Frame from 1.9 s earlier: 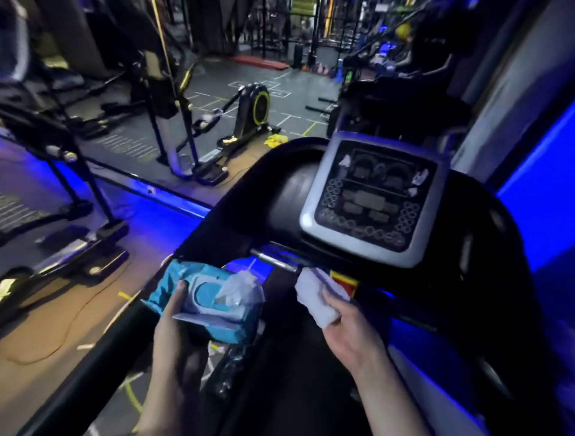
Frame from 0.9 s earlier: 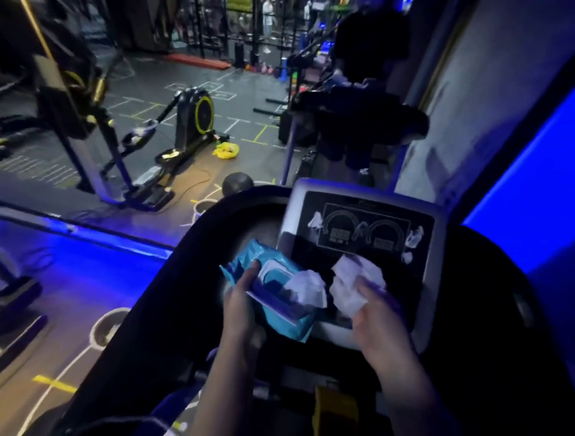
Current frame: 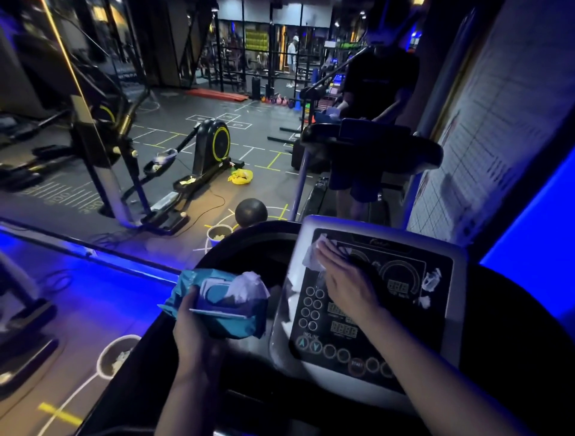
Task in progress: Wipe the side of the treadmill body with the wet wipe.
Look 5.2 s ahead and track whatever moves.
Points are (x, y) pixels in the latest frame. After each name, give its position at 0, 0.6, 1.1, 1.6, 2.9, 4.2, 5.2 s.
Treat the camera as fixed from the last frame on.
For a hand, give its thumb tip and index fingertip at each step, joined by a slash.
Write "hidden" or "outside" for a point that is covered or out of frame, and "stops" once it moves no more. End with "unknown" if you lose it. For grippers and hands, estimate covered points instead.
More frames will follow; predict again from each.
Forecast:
teal wet wipe pack: (220, 303) (226, 309) (220, 313) (221, 316) stops
white wet wipe: (317, 253) (322, 279) (322, 285) (327, 259) (326, 250) (322, 311) (318, 318)
left hand: (201, 286)/(210, 285) (208, 287)/(220, 287) (202, 292)/(216, 292) (201, 294)/(216, 294) (202, 297)/(213, 299) (207, 297)/(218, 299) (209, 296)/(218, 300)
right hand: (329, 271)/(319, 247) (336, 292)/(319, 275) (335, 305)/(320, 281) (335, 275)/(325, 257) (339, 249)/(323, 243) (338, 331)/(321, 312) (319, 325)/(319, 329)

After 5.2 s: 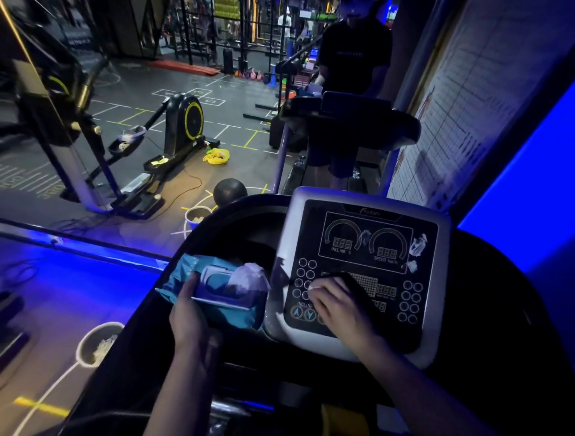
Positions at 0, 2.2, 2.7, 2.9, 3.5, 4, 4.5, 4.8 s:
teal wet wipe pack: (217, 291) hidden (236, 276) (234, 279) (236, 282) (227, 285) (240, 291) (240, 279)
white wet wipe: (312, 287) hidden (349, 242) (351, 247) (360, 261) (353, 292) (369, 285) (409, 294)

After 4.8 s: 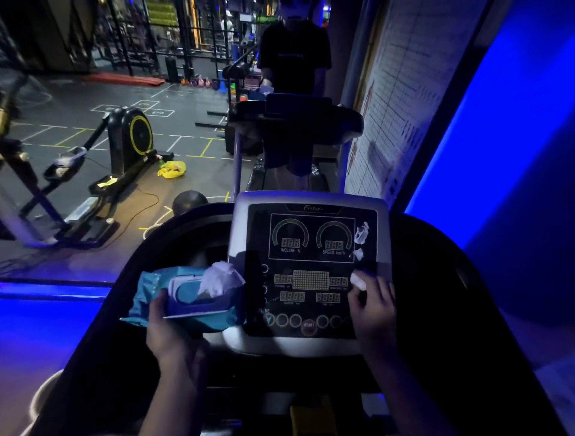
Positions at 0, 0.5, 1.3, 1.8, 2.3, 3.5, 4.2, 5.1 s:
teal wet wipe pack: (188, 298) (215, 293) (258, 291) (259, 294) (260, 300) (253, 296) (244, 300) (247, 301)
white wet wipe: (358, 281) (335, 255) (360, 242) (359, 241) (359, 225) (372, 235) (353, 257) (346, 276)
left hand: (168, 287)/(177, 283) (193, 280)/(199, 278) (244, 274)/(235, 280) (244, 280)/(236, 282) (245, 283)/(236, 283) (236, 280)/(234, 277) (227, 284)/(229, 281) (229, 286)/(229, 283)
right hand: (363, 288)/(359, 276) (340, 265)/(335, 253) (372, 249)/(358, 247) (370, 247)/(359, 237) (372, 231)/(359, 217) (375, 243)/(370, 231) (359, 258)/(359, 252) (351, 278)/(348, 270)

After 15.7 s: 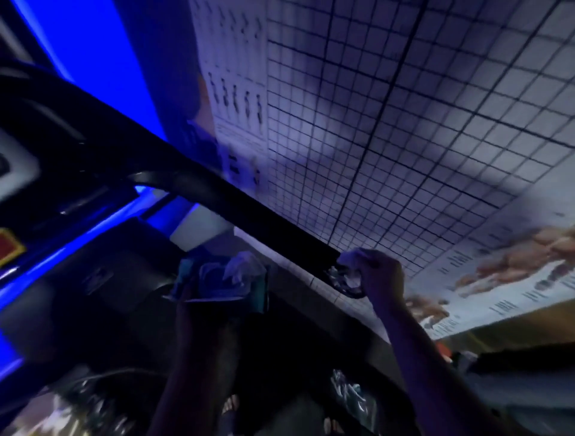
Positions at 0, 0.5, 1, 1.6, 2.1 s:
teal wet wipe pack: hidden hidden (279, 346) (251, 333) (250, 334)
white wet wipe: hidden (353, 258) (347, 271) (348, 272) (339, 263)

